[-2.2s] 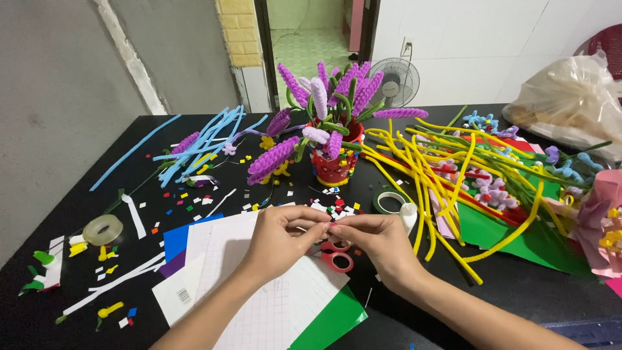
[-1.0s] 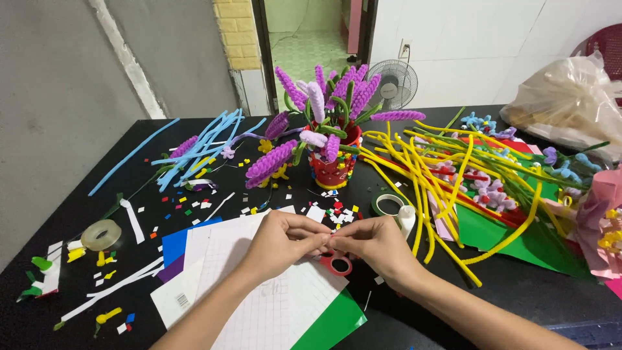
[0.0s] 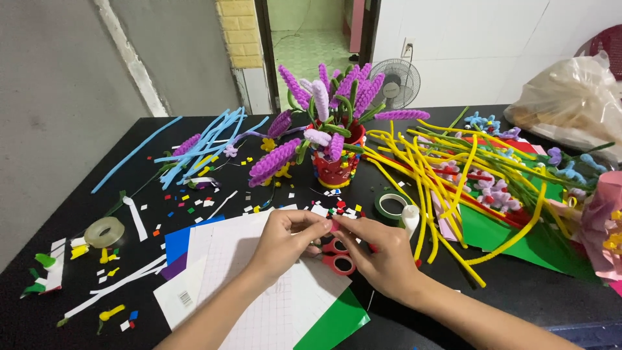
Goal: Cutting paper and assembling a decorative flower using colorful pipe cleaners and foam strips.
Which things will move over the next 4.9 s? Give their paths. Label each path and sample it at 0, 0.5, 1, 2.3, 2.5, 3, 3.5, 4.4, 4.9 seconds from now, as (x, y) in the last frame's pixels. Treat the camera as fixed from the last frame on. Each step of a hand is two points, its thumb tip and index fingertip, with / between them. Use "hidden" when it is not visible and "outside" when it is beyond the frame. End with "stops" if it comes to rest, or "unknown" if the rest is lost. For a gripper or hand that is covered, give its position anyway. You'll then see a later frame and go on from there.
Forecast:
small pink paper piece: (333, 226) (335, 231) (333, 236) (328, 242) (327, 241) (327, 241) (327, 242) (333, 226) (331, 230)
left hand: (332, 222)/(336, 227) (333, 226)/(338, 226) (332, 233)/(336, 239) (348, 169)/(342, 146) (350, 168)/(341, 145) (351, 167)/(339, 142) (348, 166)/(340, 142) (332, 220)/(339, 227) (329, 226)/(333, 229)
right hand: (339, 236)/(333, 218) (336, 240)/(333, 223) (331, 244)/(325, 228) (327, 246)/(327, 249) (327, 246)/(329, 250) (327, 246)/(329, 252) (326, 247)/(325, 248) (336, 233)/(332, 217) (330, 239)/(328, 220)

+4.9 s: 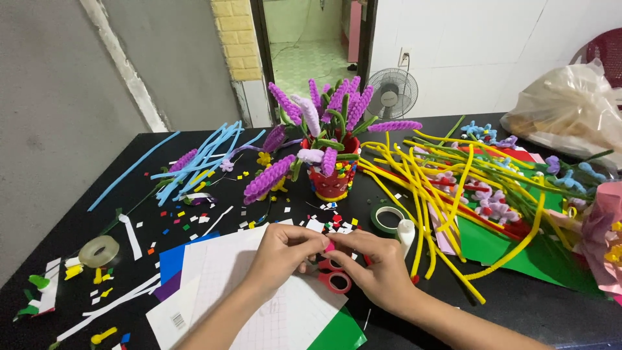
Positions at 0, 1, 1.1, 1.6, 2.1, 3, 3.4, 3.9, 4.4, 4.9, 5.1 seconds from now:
left hand: (328, 242)/(332, 245) (331, 239)/(336, 236) (330, 239)/(333, 238) (328, 246)/(330, 249) (325, 239)/(332, 245) (320, 242)/(328, 247) (323, 239)/(328, 243) (325, 237)/(329, 244) (324, 241)/(325, 234) (325, 234)/(330, 225) (328, 242)/(329, 230)

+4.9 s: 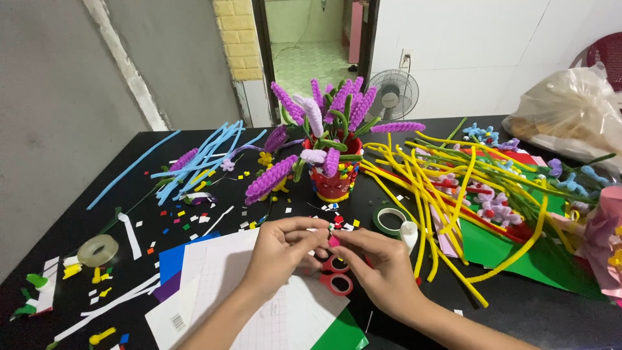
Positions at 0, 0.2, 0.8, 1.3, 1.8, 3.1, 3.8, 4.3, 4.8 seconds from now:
left hand: (327, 235)/(332, 226) (330, 243)/(331, 231) (333, 241)/(337, 246) (332, 243)/(338, 245) (327, 241)/(332, 230) (324, 239)/(329, 240) (332, 246)/(330, 244) (327, 246)/(332, 242) (333, 247)/(335, 243)

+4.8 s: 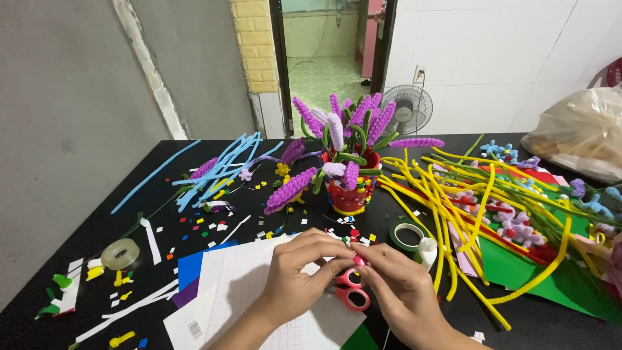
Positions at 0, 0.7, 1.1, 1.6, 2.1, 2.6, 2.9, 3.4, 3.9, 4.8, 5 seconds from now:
left hand: (352, 259)/(354, 256) (352, 258)/(358, 260) (345, 254)/(352, 250) (348, 258)/(350, 255) (348, 262)/(350, 258) (344, 249)/(347, 245) (354, 257)/(354, 260) (347, 256)/(351, 252) (347, 260)/(351, 256) (348, 252)/(352, 256) (353, 255)/(358, 257)
right hand: (359, 270)/(349, 243) (356, 273)/(354, 252) (360, 262)/(354, 249) (358, 268)/(351, 254) (358, 270)/(351, 257) (358, 264)/(345, 245) (352, 273)/(350, 242) (358, 268)/(351, 251) (359, 270)/(352, 253) (350, 270)/(347, 238) (355, 269)/(353, 248)

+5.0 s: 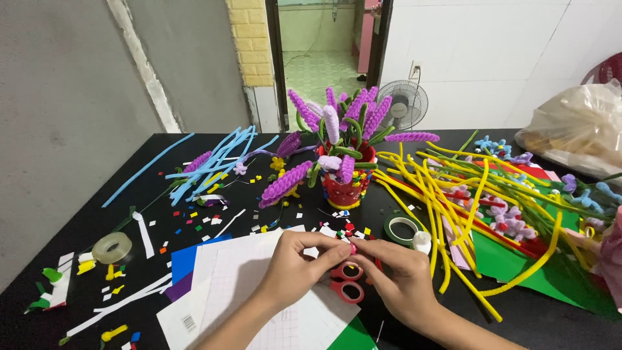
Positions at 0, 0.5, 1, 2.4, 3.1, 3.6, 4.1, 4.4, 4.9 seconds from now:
small pink paper piece: (352, 249) (351, 250) (348, 255) (331, 235) (328, 232) (329, 235) (331, 237) (326, 234) (344, 248)
left hand: (351, 248)/(356, 250) (345, 252)/(346, 246) (335, 249)/(341, 254) (329, 234)/(339, 233) (326, 228)/(333, 232) (329, 234)/(335, 235) (330, 234)/(337, 238) (325, 228)/(331, 233) (348, 255)/(351, 240)
right hand: (353, 263)/(350, 242) (356, 261)/(347, 242) (353, 263)/(343, 247) (427, 188)/(418, 178) (419, 237)/(415, 237) (425, 235)/(422, 234) (430, 214)/(427, 218) (459, 176)/(453, 172) (412, 190)/(404, 190)

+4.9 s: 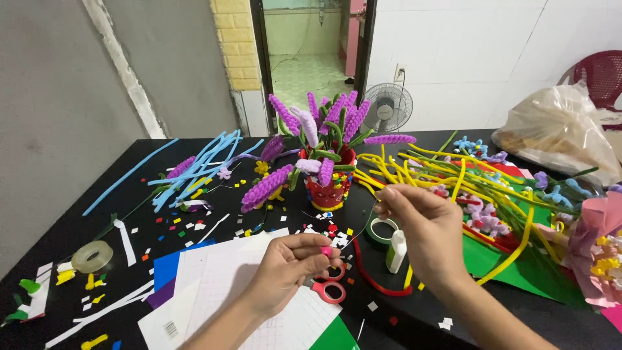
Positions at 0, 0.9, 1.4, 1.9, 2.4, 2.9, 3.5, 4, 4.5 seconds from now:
right hand: (388, 193)/(381, 193) (378, 206)/(369, 206) (379, 205)/(369, 207) (381, 204)/(372, 203) (379, 203)/(371, 207) (379, 205)/(372, 206) (377, 208)/(369, 206) stops

